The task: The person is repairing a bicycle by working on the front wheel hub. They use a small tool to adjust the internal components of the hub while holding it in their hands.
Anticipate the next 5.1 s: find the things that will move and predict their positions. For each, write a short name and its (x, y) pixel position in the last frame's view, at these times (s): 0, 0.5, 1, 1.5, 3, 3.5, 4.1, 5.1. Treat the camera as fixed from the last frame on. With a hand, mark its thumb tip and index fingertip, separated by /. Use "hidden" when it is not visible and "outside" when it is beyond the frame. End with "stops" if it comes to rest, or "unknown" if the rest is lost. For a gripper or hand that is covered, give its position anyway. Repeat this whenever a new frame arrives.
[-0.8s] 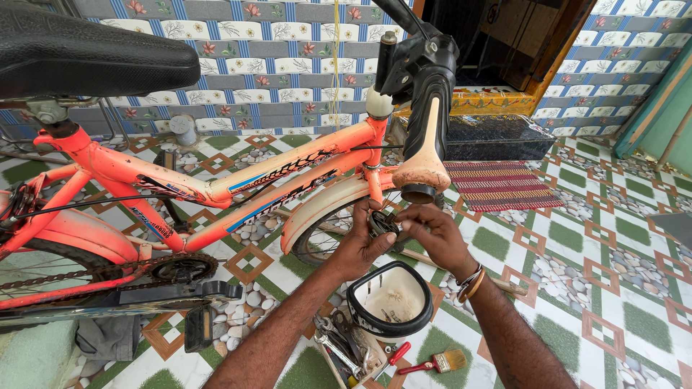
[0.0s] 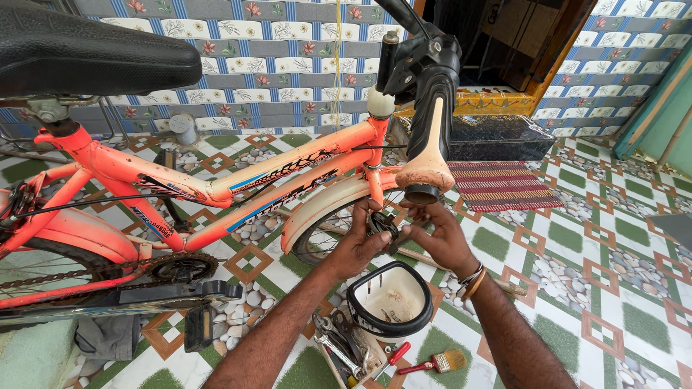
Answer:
small round black metal mechanism: (383, 225) (379, 224) (377, 221) (373, 217) (361, 222) (359, 220) (372, 231) (373, 236)
left hand: (388, 233)/(381, 207) (387, 234)/(381, 209) (388, 235)/(385, 207) (383, 231)/(378, 203) (381, 233)/(373, 219) (379, 231)/(372, 215) (391, 253)/(378, 212) (395, 258)/(381, 224)
right hand: (404, 231)/(403, 204) (400, 232)/(403, 202) (395, 244)/(395, 210) (396, 239)/(396, 222) (387, 236)/(392, 234) (384, 234)/(390, 235) (384, 235)/(379, 219) (382, 240)/(382, 225)

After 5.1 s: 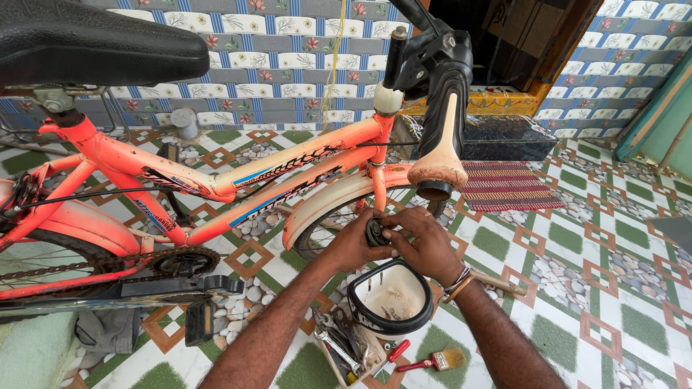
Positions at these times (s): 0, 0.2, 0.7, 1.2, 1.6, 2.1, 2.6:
left hand: (397, 255)/(384, 220) (398, 261)/(384, 224) (397, 250)/(390, 215) (368, 215)/(388, 232) stops
right hand: (386, 236)/(386, 222) (385, 239)/(381, 226) (394, 226)/(393, 223) (391, 231)/(390, 220) (391, 225)/(388, 207) (388, 229)/(385, 221) (387, 227)/(397, 198)

